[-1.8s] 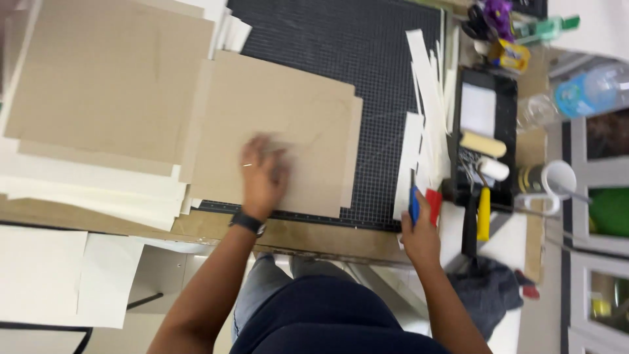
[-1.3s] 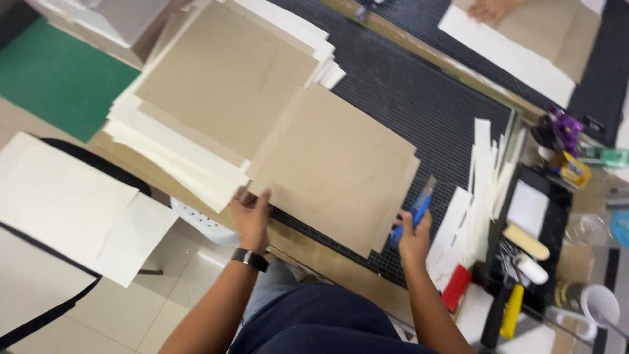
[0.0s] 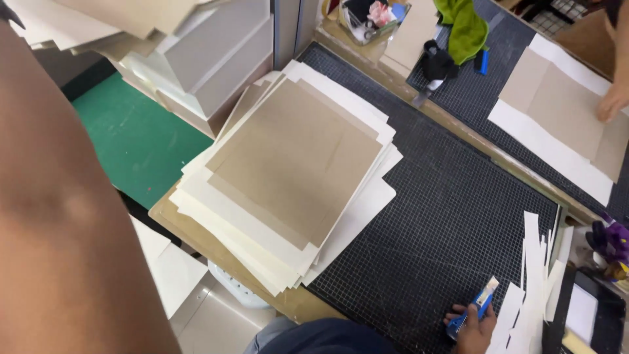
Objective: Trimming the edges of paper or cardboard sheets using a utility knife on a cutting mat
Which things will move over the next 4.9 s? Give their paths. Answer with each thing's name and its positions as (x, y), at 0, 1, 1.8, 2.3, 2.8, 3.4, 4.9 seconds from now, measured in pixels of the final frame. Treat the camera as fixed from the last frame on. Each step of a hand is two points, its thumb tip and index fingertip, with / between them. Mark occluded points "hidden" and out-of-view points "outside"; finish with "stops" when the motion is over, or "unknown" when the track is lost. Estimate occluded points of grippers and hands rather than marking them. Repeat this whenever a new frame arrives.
blue utility knife: (476, 307) (421, 280) (372, 224) (415, 221) outside (488, 353) outside
brown cardboard sheet with white paper border: (293, 162) (300, 160) (310, 165) (340, 172) (422, 273) (426, 270) (443, 237)
left hand: (194, 30)/(191, 33) (229, 173)/(215, 165) (281, 222)/(273, 207) (318, 284)/(321, 273) (363, 249)/(368, 223) (354, 215)/(364, 203) (457, 322)/(462, 303)
right hand: (475, 306)/(488, 304) (404, 285)/(415, 276) (356, 233)/(367, 229) (392, 236)/(412, 226) outside (464, 353)/outside outside/(491, 347)

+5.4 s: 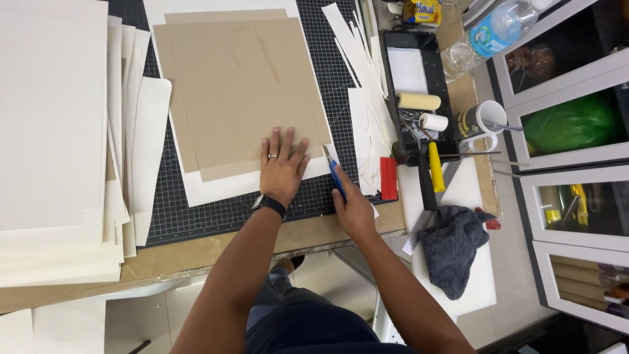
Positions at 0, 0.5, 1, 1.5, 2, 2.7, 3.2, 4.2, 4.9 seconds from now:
blue utility knife: (335, 174) (333, 174) (334, 174) (343, 205) (344, 209) (281, 219) (260, 214) (262, 205) (276, 238)
brown cardboard sheet with white paper border: (241, 93) (241, 93) (241, 93) (241, 93) (241, 94) (260, 97) (253, 104) stops
left hand: (309, 158)/(307, 141) (309, 158)/(307, 142) (310, 158)/(307, 141) (310, 157)/(308, 141) (236, 174)/(212, 157) (238, 172)/(242, 157) (243, 174)/(244, 158) (245, 180)/(244, 158) (243, 180)/(242, 159)
right hand: (335, 191)/(338, 165) (333, 189)/(337, 163) (336, 191)/(334, 167) (344, 222)/(343, 197) (341, 226)/(344, 200) (281, 236)/(280, 205) (262, 231)/(259, 200) (267, 233)/(262, 203) (283, 266)/(279, 235)

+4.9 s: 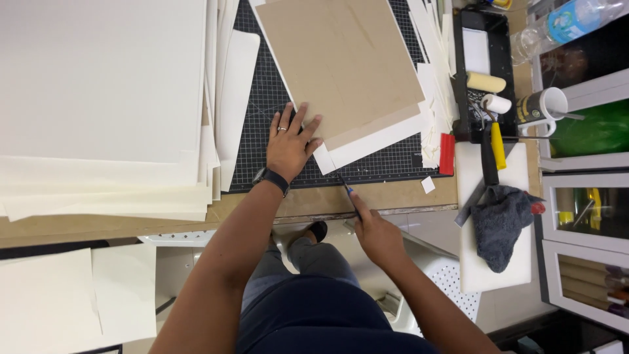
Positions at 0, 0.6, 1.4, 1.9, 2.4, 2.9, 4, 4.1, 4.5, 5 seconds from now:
blue utility knife: (351, 196) (411, 129) (426, 111) (442, 128) (411, 167) (407, 168) (414, 185) (427, 184) (440, 178) (432, 86)
brown cardboard sheet with white paper border: (339, 67) (344, 64) (309, 88) (320, 84) stops
small white paper offcut: hidden hidden hidden hidden (412, 147) (412, 147) (416, 154) (423, 150) (438, 142) hidden
left hand: (321, 139)/(320, 119) (300, 61)/(268, 62) (314, 146)/(307, 147) (363, 173)/(357, 167) (388, 150)/(388, 141) (389, 150)/(388, 141) (390, 149)/(387, 139) (390, 150)/(387, 139) (390, 140)/(388, 133) (392, 75)/(393, 56)
right hand: (357, 222)/(354, 193) (395, 134)/(400, 130) (414, 120)/(414, 122) (434, 139)/(446, 132) (407, 183)/(416, 159) (403, 182)/(411, 159) (411, 199)/(416, 174) (420, 193)/(429, 166) (435, 190)/(444, 167) (429, 104)/(436, 78)

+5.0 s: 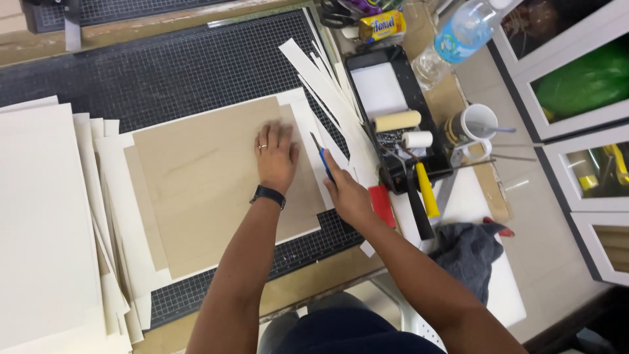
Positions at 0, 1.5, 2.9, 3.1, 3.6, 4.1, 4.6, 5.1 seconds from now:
blue utility knife: (324, 160) (298, 124) (317, 176) (321, 188) (327, 206) (326, 212) (339, 241) (346, 221)
long white paper strip: hidden hidden hidden hidden hidden (316, 152) (316, 156) (317, 172)
left hand: (296, 147)/(290, 128) (294, 136)/(288, 125) (295, 136)/(288, 124) (295, 136)/(289, 125) (297, 140)/(289, 129) (312, 190)/(300, 173) (312, 190)/(301, 174) (297, 204)/(292, 193)
right hand: (326, 180)/(327, 150) (302, 139)/(299, 113) (321, 193)/(319, 167) (325, 204)/(323, 178) (330, 224)/(329, 197) (329, 229)/(328, 199) (343, 260)/(339, 230) (346, 237)/(345, 207)

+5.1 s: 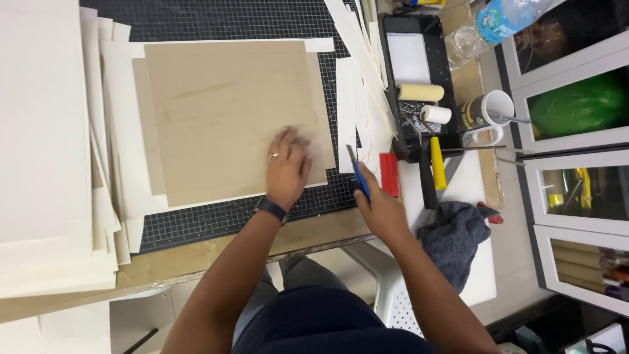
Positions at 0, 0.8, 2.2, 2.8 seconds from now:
blue utility knife: (360, 178) (326, 149) (264, 213) (268, 212)
brown cardboard sheet with white paper border: (233, 122) (232, 110) (244, 104) (244, 104)
left hand: (310, 155)/(307, 143) (225, 201)/(205, 189) (236, 182)/(233, 161) (241, 187)/(232, 162)
right hand: (357, 193)/(361, 164) (322, 163)/(332, 135) (273, 232)/(265, 204) (278, 233)/(268, 205)

